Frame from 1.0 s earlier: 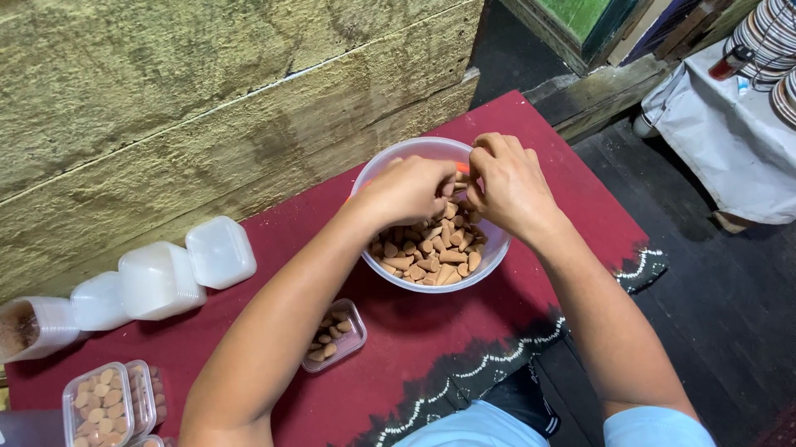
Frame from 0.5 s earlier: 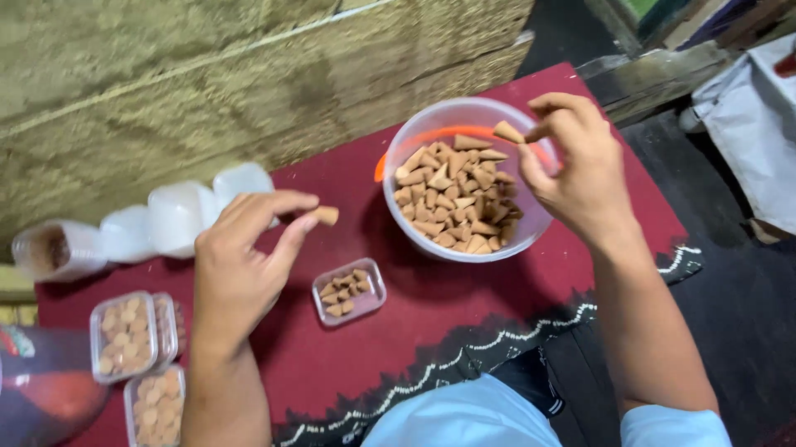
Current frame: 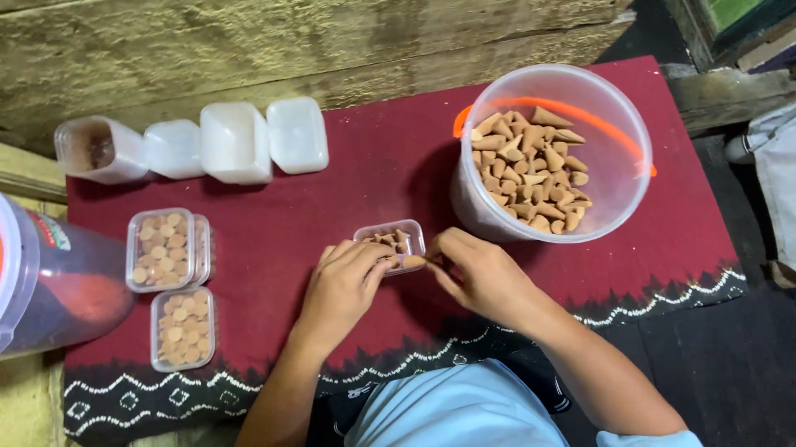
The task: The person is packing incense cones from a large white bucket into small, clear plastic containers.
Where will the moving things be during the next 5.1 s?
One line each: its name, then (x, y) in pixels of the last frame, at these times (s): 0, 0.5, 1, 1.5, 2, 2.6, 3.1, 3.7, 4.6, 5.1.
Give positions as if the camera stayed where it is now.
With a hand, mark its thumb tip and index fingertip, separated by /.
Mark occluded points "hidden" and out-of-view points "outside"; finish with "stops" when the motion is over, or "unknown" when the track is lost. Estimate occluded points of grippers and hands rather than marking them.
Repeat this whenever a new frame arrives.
left hand: (391, 263)/(395, 257) (392, 262)/(395, 258) (390, 263)/(392, 262) (385, 259)/(384, 256) (374, 251)/(370, 255) (370, 250)/(368, 252) (348, 231)/(377, 212) (520, 158)/(533, 139) (550, 139)/(546, 139) (583, 108)/(590, 97)
right hand: (430, 268)/(431, 261) (409, 262)/(414, 254) (409, 255)/(412, 256) (410, 259)/(416, 258) (411, 253)/(422, 259) (406, 249)/(422, 256) (511, 291)/(497, 289) (590, 159)/(591, 156) (598, 153)/(587, 152) (601, 152)/(589, 152)

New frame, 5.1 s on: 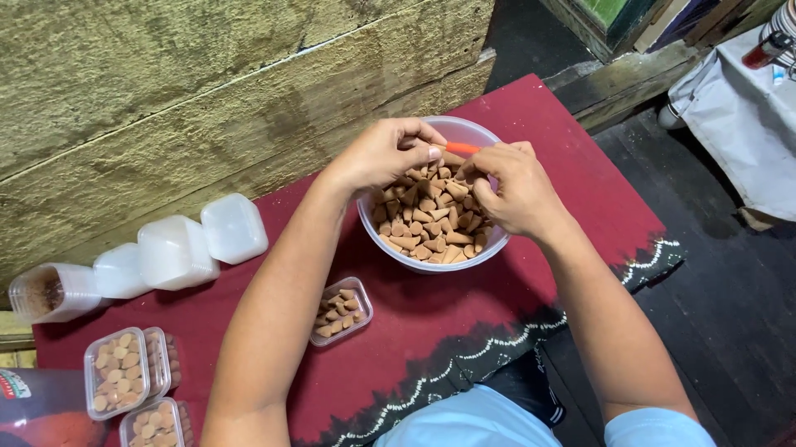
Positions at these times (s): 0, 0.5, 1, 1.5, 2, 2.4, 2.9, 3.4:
small bunch of brown incense cones: (420, 144) (411, 127) (410, 135) (413, 135) (414, 135) (410, 131) (410, 134) (353, 124)
brown incense cone: hidden hidden hidden hidden hidden hidden (443, 204) (453, 190)
left hand: (438, 154)/(445, 142) (426, 139)/(426, 100) (426, 142)/(432, 117) (428, 141)/(436, 119) (426, 143)/(433, 121) (425, 138)/(430, 118) (426, 141)/(431, 120) (364, 127)/(361, 104)
right hand: (476, 181)/(466, 183) (470, 190)/(468, 188) (451, 211)/(443, 201) (470, 167)/(462, 166) (471, 195)/(475, 198) (426, 230)/(411, 216) (461, 202)/(445, 191) (472, 184)/(451, 178)

